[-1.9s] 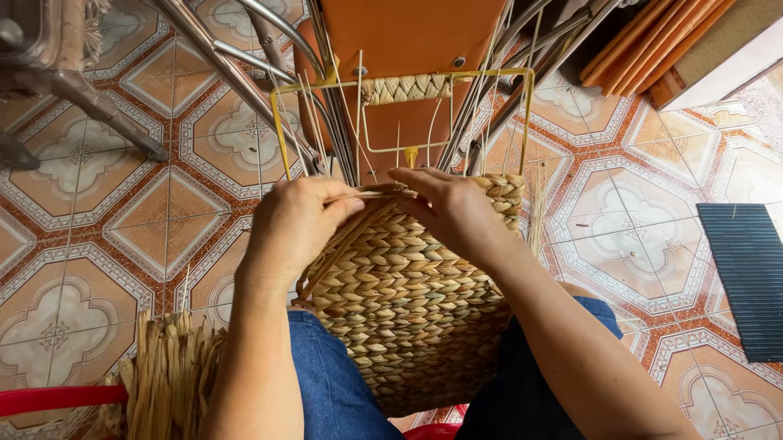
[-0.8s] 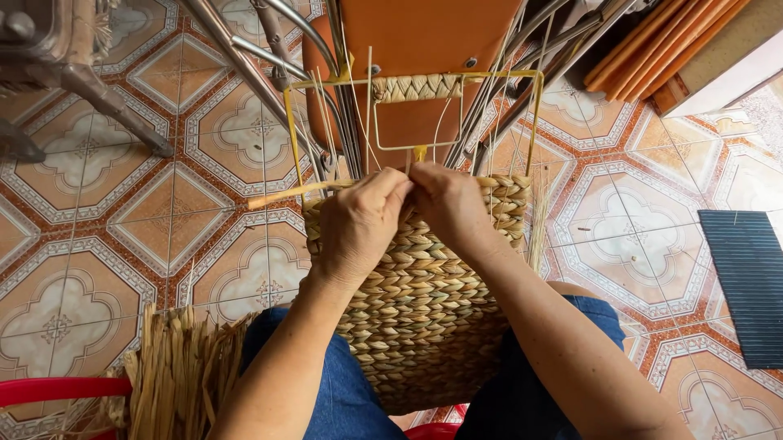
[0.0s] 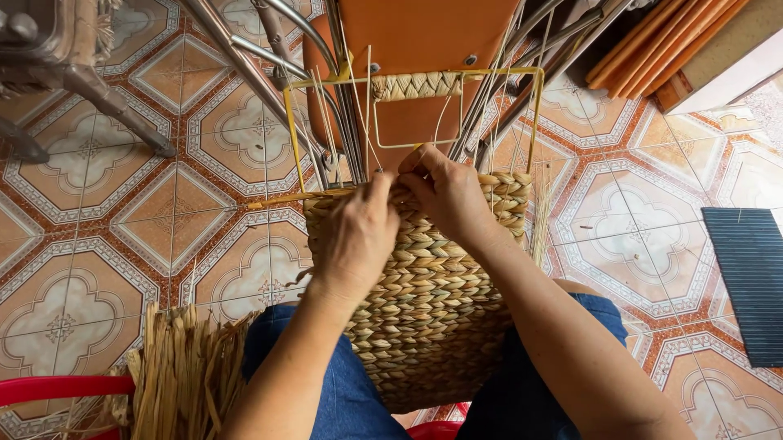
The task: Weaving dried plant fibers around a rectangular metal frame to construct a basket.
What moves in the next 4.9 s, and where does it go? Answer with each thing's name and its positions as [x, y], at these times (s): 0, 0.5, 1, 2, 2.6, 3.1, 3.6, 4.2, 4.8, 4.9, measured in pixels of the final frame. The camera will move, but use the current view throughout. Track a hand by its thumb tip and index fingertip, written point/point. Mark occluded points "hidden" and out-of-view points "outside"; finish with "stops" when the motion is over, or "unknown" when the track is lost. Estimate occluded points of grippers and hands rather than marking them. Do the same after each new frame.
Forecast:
bunch of dried weaving strands: [333, 196] [338, 188] [328, 167] [277, 226] [346, 216] [288, 245] [354, 162] [341, 235] [357, 213] [357, 207]
left hand: [387, 205]/[385, 191] [343, 193]/[331, 176] [379, 208]/[362, 203] [354, 186]/[371, 150] [316, 194]/[271, 151] [366, 214]/[351, 205] [356, 181]/[338, 191] [340, 201]/[330, 172] [369, 238]/[345, 192] [345, 218]/[345, 192]
right hand: [407, 174]/[413, 172] [376, 195]/[377, 184] [386, 182]/[388, 172] [387, 182]/[395, 187] [383, 178]/[388, 172] [397, 162]/[402, 160] [371, 182]/[374, 174] [366, 183]/[362, 186] [370, 182]/[368, 167] [382, 164]/[381, 158]

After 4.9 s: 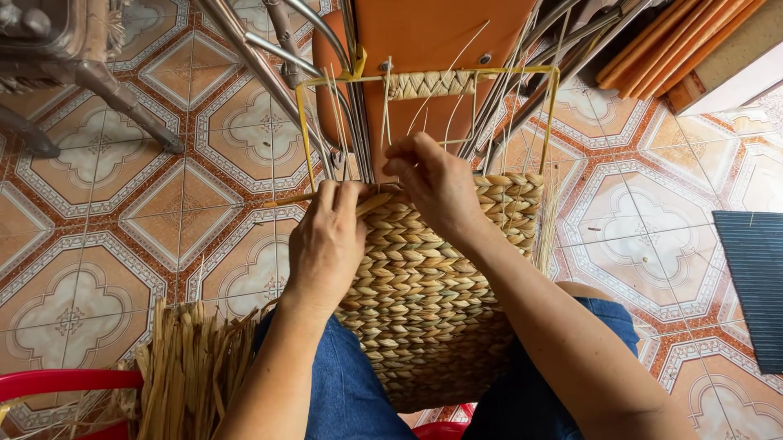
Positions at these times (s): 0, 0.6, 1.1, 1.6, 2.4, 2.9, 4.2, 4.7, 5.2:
bunch of dried weaving strands: [369, 204] [304, 185] [310, 146] [284, 176] [329, 202] [327, 196] [314, 223] [320, 221] [321, 216]
left hand: [357, 215]/[358, 189] [339, 198]/[327, 197] [345, 179]/[354, 167] [288, 179]/[307, 185] [318, 204]/[308, 203] [326, 216]/[323, 204] [302, 196]/[296, 200] [327, 132]/[322, 101] [73, 28]/[115, 54]
right hand: [396, 162]/[394, 156] [360, 186]/[363, 176] [364, 181]/[364, 174] [361, 176]/[356, 169] [353, 182]/[367, 176] [362, 161]/[362, 154] [334, 192]/[331, 179] [350, 196]/[344, 180] [364, 197]/[360, 164]

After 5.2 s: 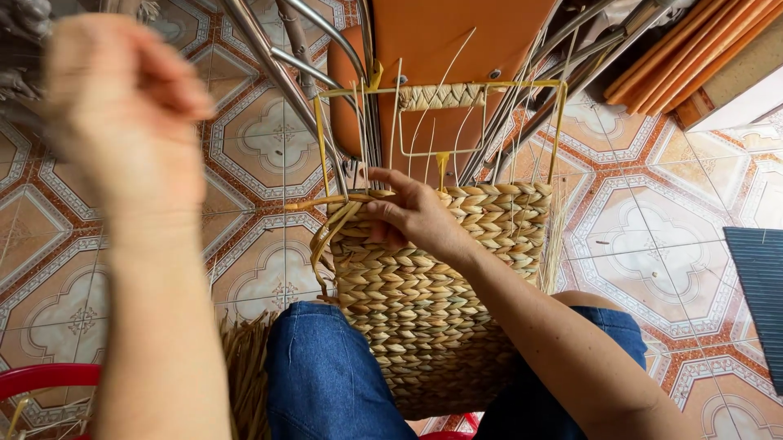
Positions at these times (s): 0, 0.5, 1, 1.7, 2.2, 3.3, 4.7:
long dried fiber strand: hidden hidden hidden hidden [163, 325] [346, 178] hidden
left hand: [112, 42]/[149, 66] [179, 345]/[160, 337] [160, 364]/[157, 362] [180, 322]/[166, 334] [177, 327]/[165, 340] [211, 343]/[175, 298] [341, 201]/[335, 198]
right hand: [374, 204]/[371, 172] [375, 214]/[361, 211] [374, 214]/[361, 213] [378, 211]/[366, 208] [381, 210]/[368, 208] [432, 156]/[428, 158] [362, 218]/[369, 211]

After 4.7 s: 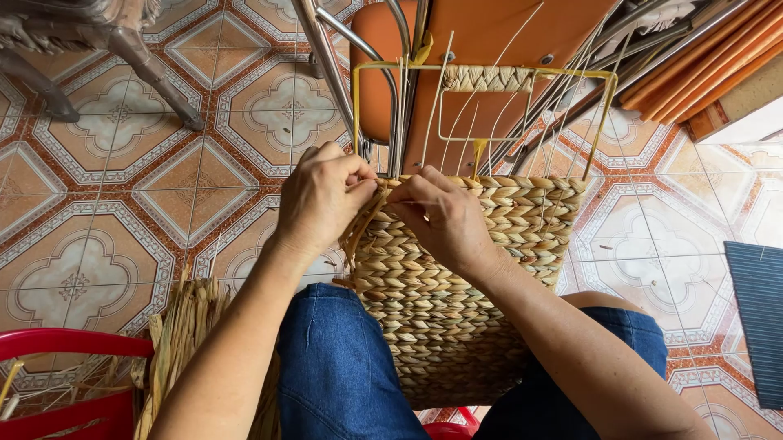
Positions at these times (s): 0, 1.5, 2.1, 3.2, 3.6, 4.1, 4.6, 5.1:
bunch of dried weaving strands: [363, 220] [339, 88] [338, 123] [268, 190] [247, 191] [264, 192] [329, 174] [359, 159]
long dried fiber strand: hidden hidden [343, 211] [293, 203] [206, 237] [249, 218] hidden hidden
left hand: [373, 185]/[366, 182] [356, 133]/[367, 120] [323, 153]/[326, 159] [322, 216]/[322, 198] [344, 206]/[329, 187] [337, 182]/[336, 179] [353, 174]/[364, 173] [351, 166]/[368, 167]
right hand: [394, 205]/[401, 199] [371, 152]/[380, 155] [401, 140]/[389, 139] [321, 155]/[327, 151] [320, 147]/[327, 144] [323, 149]/[330, 143] [380, 158]/[375, 148] [381, 160]/[380, 129]

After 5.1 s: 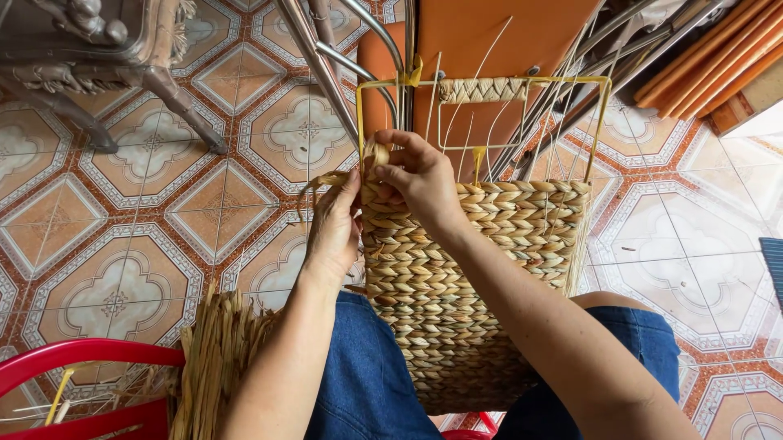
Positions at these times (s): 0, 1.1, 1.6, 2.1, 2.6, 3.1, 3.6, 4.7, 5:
bunch of dried weaving strands: [361, 169] [361, 238] [347, 230] [344, 186] [330, 182] [345, 203] [438, 187] [431, 186] [436, 191]
long dried fiber strand: hidden [438, 189] [442, 240] [450, 311] [388, 304] [401, 282] stops
left hand: [353, 176]/[370, 177] [383, 182]/[383, 173] [380, 173]/[380, 171] [372, 169]/[370, 166] [378, 164]/[382, 167] [390, 174]/[399, 166] [385, 177]/[393, 167] [383, 163]/[389, 170] [378, 162]/[382, 161]
right hand: [381, 169]/[380, 139] [479, 198]/[472, 168] [483, 251]/[479, 268] [419, 198]/[403, 185] [393, 213]/[376, 199] [430, 172]/[423, 152] [458, 150]/[456, 148] [480, 185]/[477, 187] [468, 201]/[456, 169]

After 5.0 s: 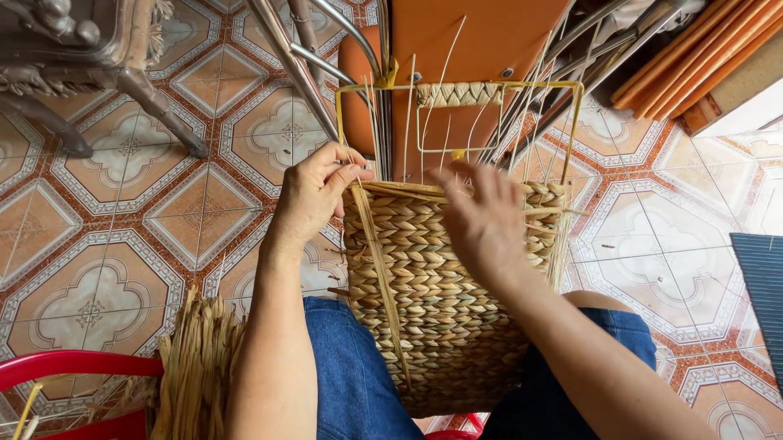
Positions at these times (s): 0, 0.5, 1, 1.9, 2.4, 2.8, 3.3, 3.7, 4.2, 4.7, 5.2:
bunch of dried weaving strands: [416, 192] [430, 193] [414, 221] [422, 246] [421, 250] [421, 189] [446, 130] [454, 131] [433, 192] [445, 191] [443, 184]
long dried fiber strand: [384, 284] [500, 158] [357, 285] [497, 212] [503, 200] [533, 204] [522, 237] [413, 203] [420, 207] [467, 226] [555, 187]
left hand: [356, 164]/[360, 163] [379, 181]/[377, 172] [359, 168]/[362, 168] [375, 166]/[379, 170] [374, 159]/[367, 157] [386, 178]/[394, 180] [387, 174]/[380, 172] [394, 171]/[394, 171] [412, 175]/[416, 173] [385, 161]/[377, 154] [415, 187]/[416, 175]
right hand: [448, 202]/[434, 170] [437, 155]/[422, 148] [400, 168]/[398, 176] [446, 189]/[466, 193] [401, 227]/[423, 226] [434, 199]/[425, 186] [411, 183]/[416, 163] [463, 170]/[447, 175] [431, 209]/[454, 178] [463, 197]/[473, 184] [463, 177]/[465, 176]

